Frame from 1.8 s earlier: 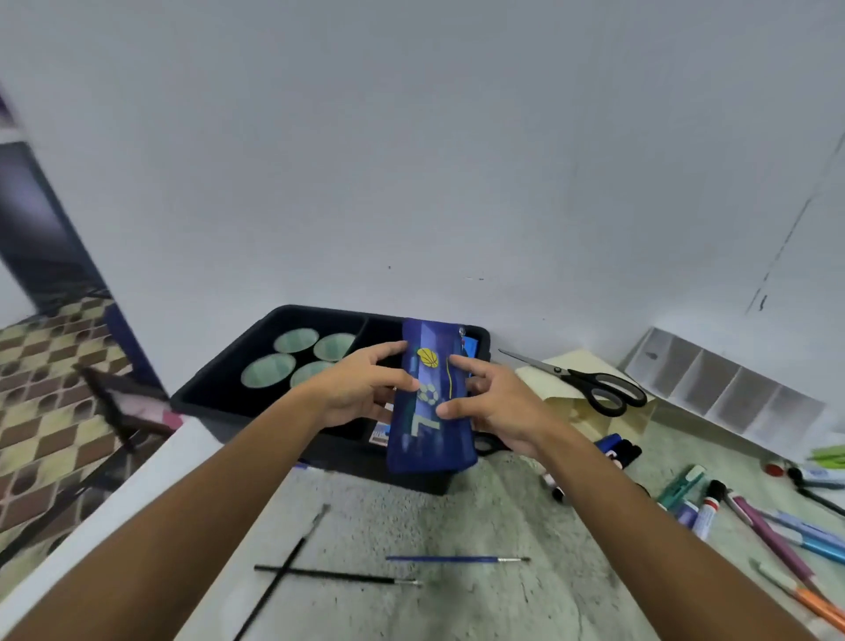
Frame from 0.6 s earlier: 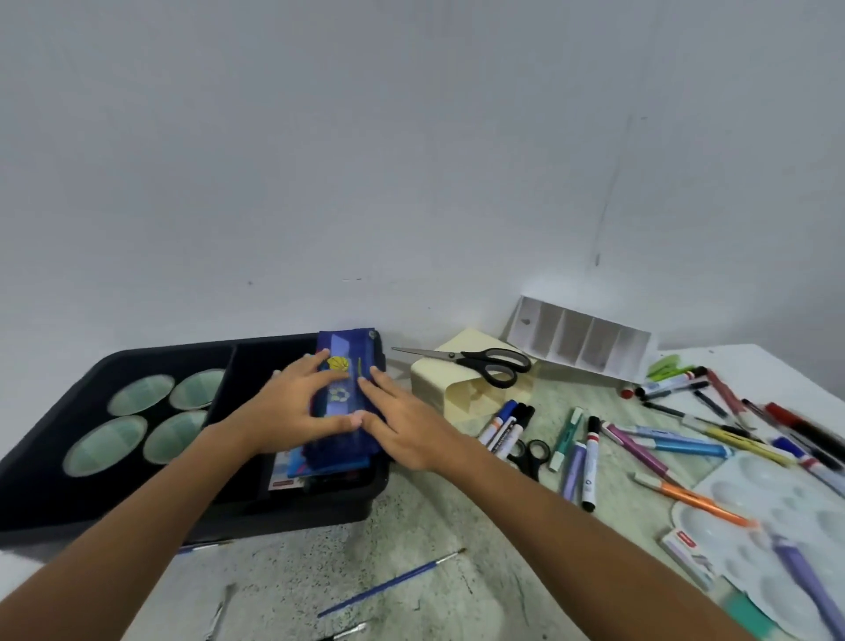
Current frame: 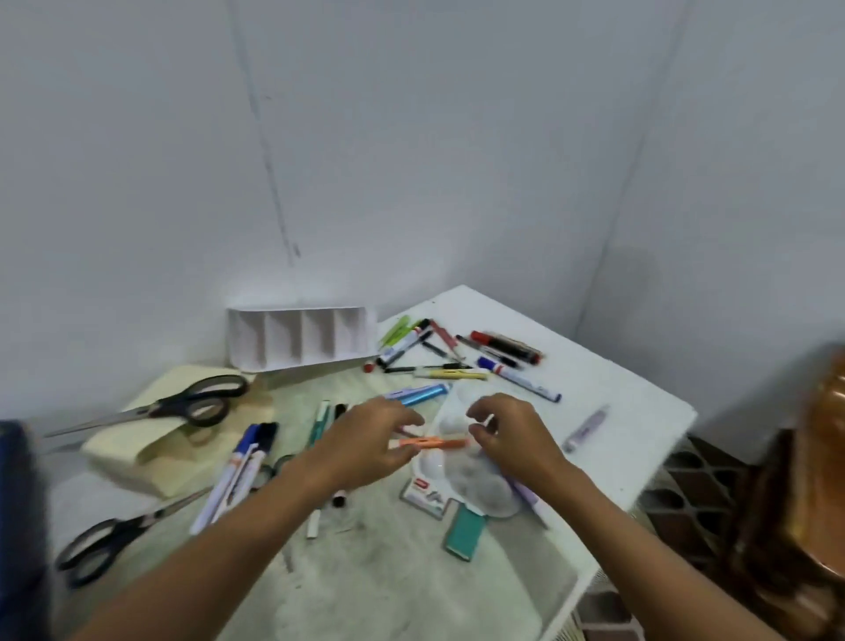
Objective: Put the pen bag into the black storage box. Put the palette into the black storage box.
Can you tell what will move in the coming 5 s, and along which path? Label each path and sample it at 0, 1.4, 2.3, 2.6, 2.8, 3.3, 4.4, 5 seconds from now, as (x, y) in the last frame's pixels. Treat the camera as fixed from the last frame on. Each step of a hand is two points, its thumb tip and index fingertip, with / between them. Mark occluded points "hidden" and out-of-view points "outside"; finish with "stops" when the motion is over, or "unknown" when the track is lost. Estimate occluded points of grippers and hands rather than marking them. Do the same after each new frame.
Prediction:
white paint palette: (462, 456) (487, 439) (431, 379) (275, 329) (96, 318) outside outside outside
orange marker: (430, 441) (380, 411) stops
purple highlighter: (524, 492) (553, 413) stops
left hand: (421, 442)/(423, 415) (471, 423)/(451, 395) (416, 377)/(388, 336) (241, 318)/(210, 291) outside/(51, 292) outside outside outside
right hand: (471, 428)/(466, 416) (530, 439)/(532, 407) (460, 381)/(484, 328) (326, 345)/(328, 301) (205, 333)/(180, 303) (76, 346)/(99, 303) outside outside

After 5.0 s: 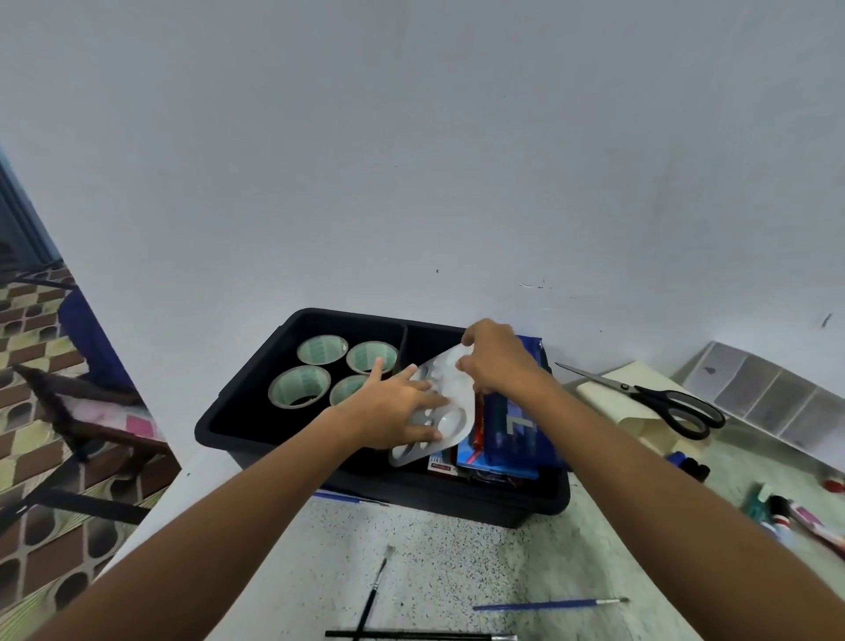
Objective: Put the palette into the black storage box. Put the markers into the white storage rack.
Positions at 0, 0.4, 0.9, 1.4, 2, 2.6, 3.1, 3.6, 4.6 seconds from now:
blue pen bag: (518, 416) (516, 399) (505, 398) (509, 397) (516, 399) stops
white paint palette: (442, 403) (471, 412) stops
large black-handled scissors: (650, 397) (650, 397) (650, 397) (650, 397) (650, 397) (668, 399) (750, 468) outside outside
white storage rack: (772, 400) (772, 400) (772, 400) (772, 400) (772, 400) (772, 400) (772, 400) (772, 400) (793, 408)
left hand: (442, 431)/(448, 394) (507, 389)/(495, 355) (518, 410)/(493, 360) (475, 507)/(483, 410) (512, 487)/(505, 409) (656, 468)/(626, 399) (645, 418)/(636, 404) (657, 476)/(638, 410) (758, 438)/(775, 344)
right hand: (470, 360)/(466, 348) (532, 370)/(535, 358) (519, 399)/(523, 372) (488, 498)/(493, 411) (532, 464)/(520, 418) (673, 426)/(662, 395) (767, 514)/(731, 445) outside/(708, 635) (826, 401)/(815, 364)

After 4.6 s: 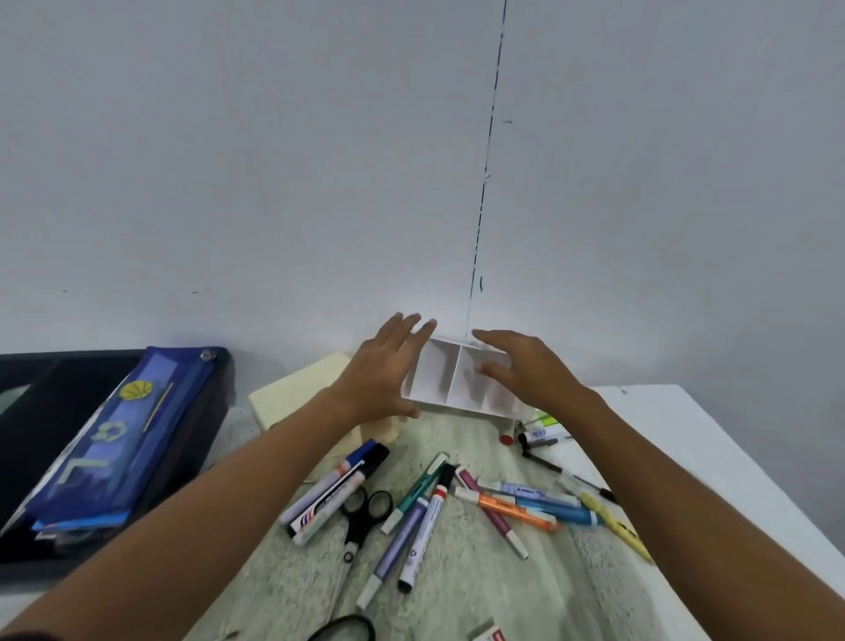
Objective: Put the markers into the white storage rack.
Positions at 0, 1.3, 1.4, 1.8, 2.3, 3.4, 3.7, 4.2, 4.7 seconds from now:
white storage rack: (456, 375) (467, 365) (472, 368) stops
orange marker: (508, 509) (508, 509) (508, 509) (508, 509) (512, 511) (454, 441) (488, 471) (450, 466) (429, 457)
blue marker: (552, 510) (552, 510) (552, 510) (552, 510) (552, 510) (533, 521) (500, 488) (469, 462) (449, 456)
left hand: (422, 412)/(428, 317) (454, 373)/(438, 293) (458, 375)/(440, 298) (458, 376)/(442, 303) (496, 500)/(498, 462) (469, 464)/(473, 465) (507, 514)/(512, 505) (485, 488)/(489, 477) (464, 474)/(468, 479)
right hand: (474, 365)/(474, 328) (491, 414)/(473, 337) (495, 418)/(477, 342) (496, 418)/(476, 342) (540, 507)/(529, 490) (551, 477)/(538, 467) (513, 458)/(525, 444) (539, 491)/(534, 478) (536, 479)/(533, 471)

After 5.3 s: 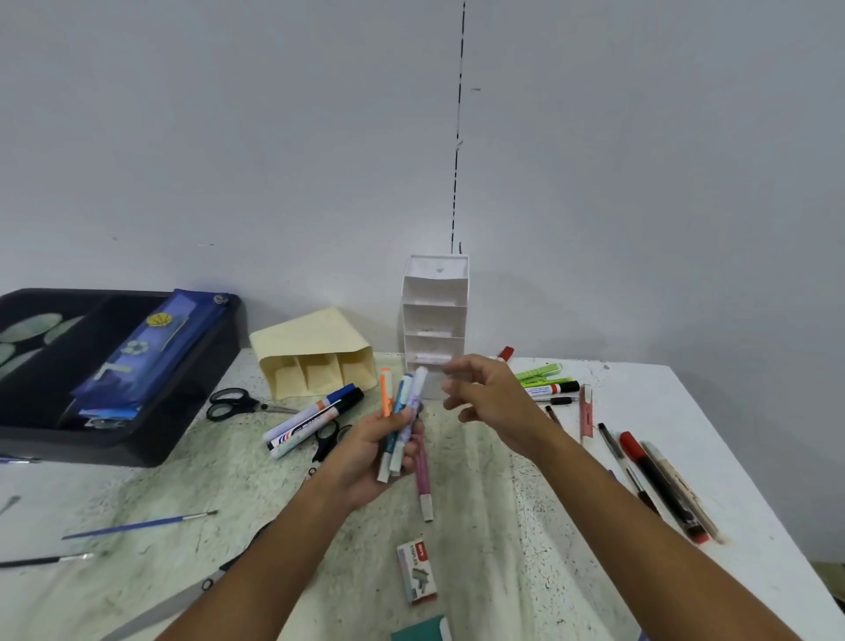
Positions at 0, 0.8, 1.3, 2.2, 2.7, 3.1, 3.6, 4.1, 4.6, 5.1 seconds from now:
orange marker: (385, 400) (361, 402) (357, 354) (403, 280) (370, 257) (365, 255) (394, 270) (396, 274) (379, 259) (363, 267)
blue marker: (399, 412) (373, 409) (370, 359) (406, 290) (382, 277) (380, 282) (401, 272) (404, 278) (390, 278) (422, 221)
pale lavender marker: (412, 407) (384, 406) (381, 354) (392, 301) (399, 268) (401, 277) (441, 241) (446, 266) stops
magenta marker: (422, 476) (424, 398) (425, 339) (466, 267) stops
left hand: (418, 416)/(424, 413) (414, 428)/(402, 424) (413, 381)/(399, 378) (414, 301)/(410, 293) (406, 269)/(423, 279) (403, 267)/(424, 280) (414, 285)/(417, 272) (415, 290)/(420, 274) (412, 277)/(423, 283) (383, 275)/(396, 264)
right hand: (446, 385)/(441, 374) (425, 409)/(415, 411) (437, 319)/(433, 312) (458, 276)/(455, 264) (406, 237)/(402, 216) (407, 254)/(402, 237) (438, 232)/(447, 224) (436, 275)/(443, 266) (390, 249)/(393, 243) (440, 195)/(433, 182)

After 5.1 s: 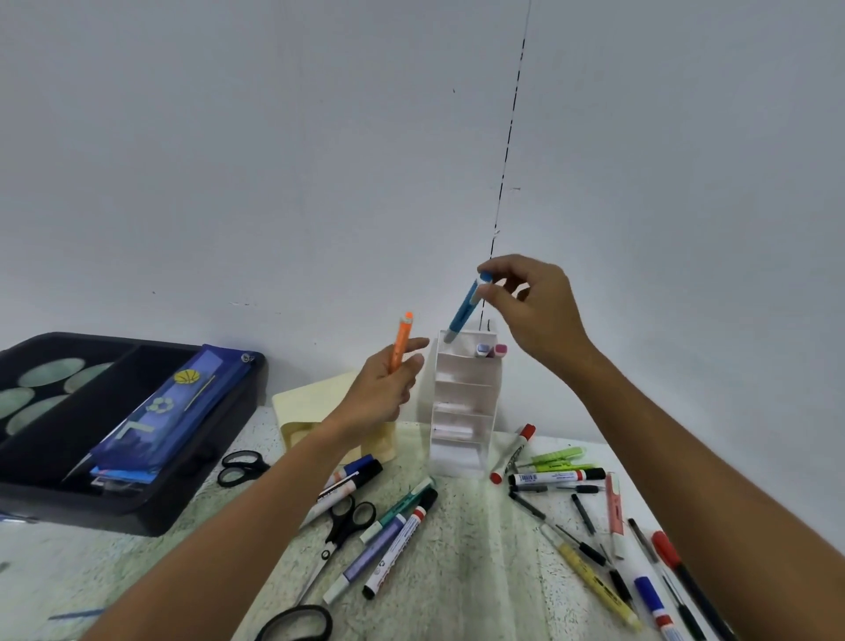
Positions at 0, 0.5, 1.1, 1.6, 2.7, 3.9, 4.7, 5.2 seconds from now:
orange marker: (400, 344) (414, 357) (432, 323) (452, 335) (458, 349) stops
blue marker: (466, 308) (468, 346) stops
neon green highlighter: (556, 455) (556, 455) (556, 455) (556, 455) (556, 455) (576, 455) (592, 416) (560, 424)
lime green highlighter: (562, 465) (562, 465) (562, 465) (562, 465) (562, 465) (576, 464) (603, 425) (570, 426)
coral pink highlighter: (615, 513) (615, 513) (615, 513) (615, 513) (615, 513) (615, 513) (615, 513) (627, 494)
left hand: (418, 352)/(430, 342) (429, 369)/(439, 346) (448, 364)/(431, 302) (436, 397)/(439, 343) (462, 363)/(469, 325) (559, 446)/(553, 449) (588, 423)/(590, 435) (573, 452)/(570, 449)
right hand: (483, 284)/(477, 272) (469, 345)/(459, 340) (441, 303)/(438, 302) (452, 332)/(445, 331) (504, 372)/(493, 333) (580, 459)/(581, 457) (619, 413)/(619, 419) (617, 481)/(639, 491)

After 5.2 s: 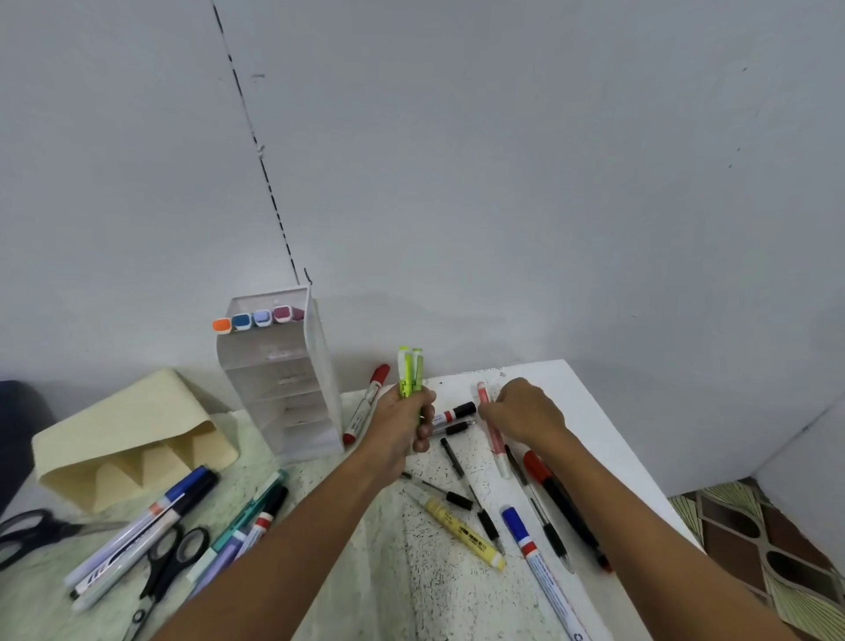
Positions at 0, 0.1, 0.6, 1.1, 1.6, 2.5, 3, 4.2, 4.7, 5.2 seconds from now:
neon green highlighter: (405, 373) (406, 377) (378, 402) (338, 450) (199, 477) (208, 381) (187, 401) (199, 420) (230, 417) (188, 421)
lime green highlighter: (417, 371) (418, 376) (391, 399) (353, 435) (218, 457) (225, 376) (207, 388) (199, 339) (266, 362) hidden
coral pink highlighter: (491, 423) (483, 408) (411, 451) (370, 467) (249, 485) (239, 405) (229, 423) (225, 432) (226, 436) (227, 441)
yellow highlighter: (458, 527) (458, 527) (464, 533) (435, 515) (318, 440) (303, 351) hidden (248, 369) hidden hidden
left hand: (433, 394)/(429, 393) (439, 395)/(432, 396) (412, 406)/(415, 411) (407, 484)/(386, 473) (295, 486)/(279, 492) (264, 410)/(257, 397) (262, 434)/(267, 409) (237, 434)/(243, 403) (252, 438)/(244, 352) (249, 449)/(248, 411)
right hand: (485, 410)/(504, 415) (477, 399)/(490, 412) (454, 516)/(472, 509) (452, 501)/(443, 507) (327, 424)/(324, 428) (299, 346)/(305, 341) (278, 361)/(259, 349) (261, 328)/(244, 309) (273, 354)/(281, 348) (237, 371)/(220, 389)

